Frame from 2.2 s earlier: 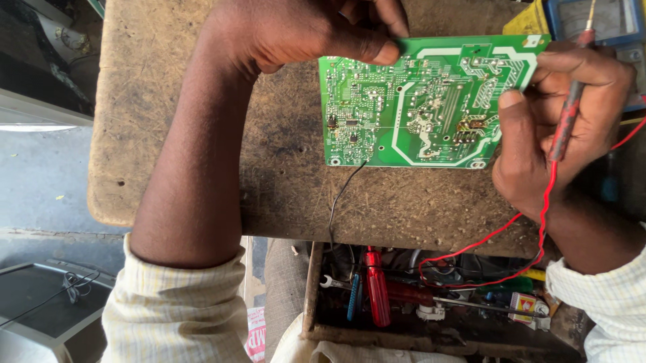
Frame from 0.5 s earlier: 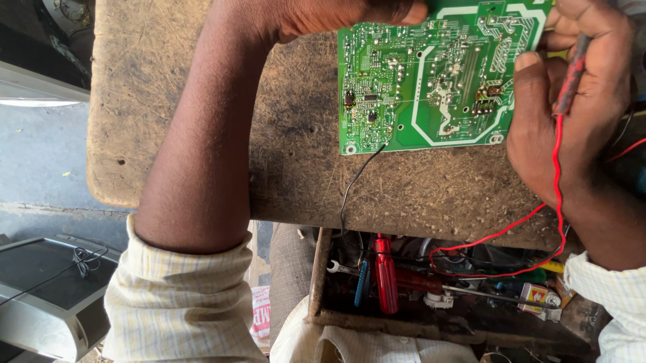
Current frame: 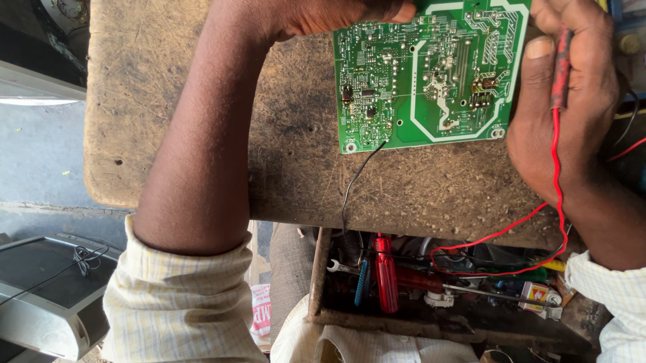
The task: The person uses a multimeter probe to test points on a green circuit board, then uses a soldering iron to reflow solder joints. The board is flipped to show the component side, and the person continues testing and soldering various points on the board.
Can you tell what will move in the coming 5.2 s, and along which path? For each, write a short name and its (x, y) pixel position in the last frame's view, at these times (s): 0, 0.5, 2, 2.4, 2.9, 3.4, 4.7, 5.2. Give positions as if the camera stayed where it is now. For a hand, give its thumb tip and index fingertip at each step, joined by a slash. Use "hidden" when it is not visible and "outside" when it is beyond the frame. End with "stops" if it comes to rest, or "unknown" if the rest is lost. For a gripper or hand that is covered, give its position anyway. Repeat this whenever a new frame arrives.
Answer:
green and orange circuit board: (426, 75) (433, 75) (458, 116) (441, 121) (437, 108) (436, 104) (449, 96) (476, 46)
red multimeter probe: (561, 67) (585, 61) (613, 81) (588, 54) (566, 49) (546, 47) (589, 46) outside
right hand: (543, 51)/(548, 22) (527, 49)/(549, 7) (541, 59)/(570, 29) (523, 65)/(559, 43) (505, 55)/(529, 36) (509, 62)/(520, 48) (524, 52)/(559, 23) (592, 24)/outside

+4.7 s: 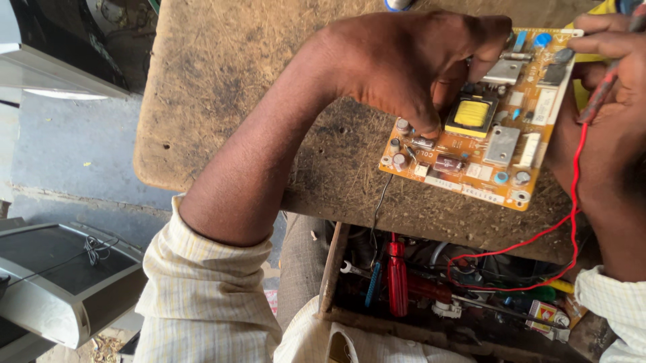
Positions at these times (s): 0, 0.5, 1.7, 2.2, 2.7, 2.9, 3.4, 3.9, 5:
green and orange circuit board: (478, 113) (508, 69) (507, 33) (505, 38) (505, 36) (505, 35) (502, 34) (512, 41) (548, 91)
red multimeter probe: (608, 79) outside outside outside (642, 64) (644, 64) outside (475, 184) (452, 170)
left hand: (427, 133)/(470, 66) (454, 83)/(484, 23) (439, 84)/outside (426, 82)/(483, 29) (427, 78)/(476, 49) (428, 80)/(482, 44) (438, 78)/(505, 17) (444, 73)/(506, 32) (487, 125)/(561, 82)
right hand: (548, 80)/(581, 57) (611, 60)/outside (604, 57)/(641, 21) (596, 44)/outside (580, 49)/outside (579, 51)/outside (608, 57)/outside (452, 176)/(452, 154) outside

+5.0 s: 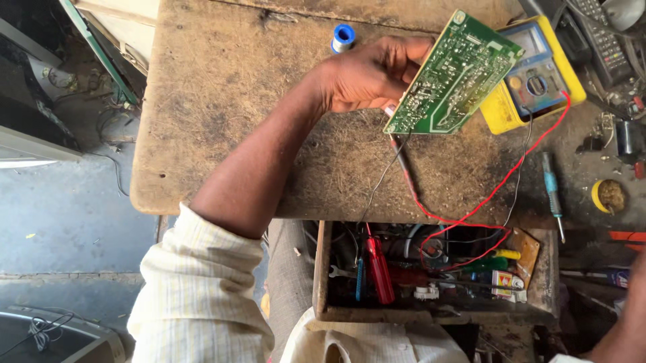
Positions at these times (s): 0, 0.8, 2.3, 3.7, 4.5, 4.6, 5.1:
soldering iron: hidden (561, 146) (530, 131) (532, 132) (535, 139) (542, 138) (551, 127)
left hand: (419, 108)/(459, 70) (420, 101)/(459, 60) (427, 101)/(447, 74) (424, 103)/(442, 78) (423, 105)/(440, 80) (423, 106)/(440, 82) (418, 110)/(435, 86)
right hand: (583, 226)/(583, 232) (606, 160)/(601, 161) (564, 140)/(563, 142) (563, 143)/(567, 142) (567, 157)/(576, 153) (577, 160)/(587, 153) (595, 140)/(596, 134)

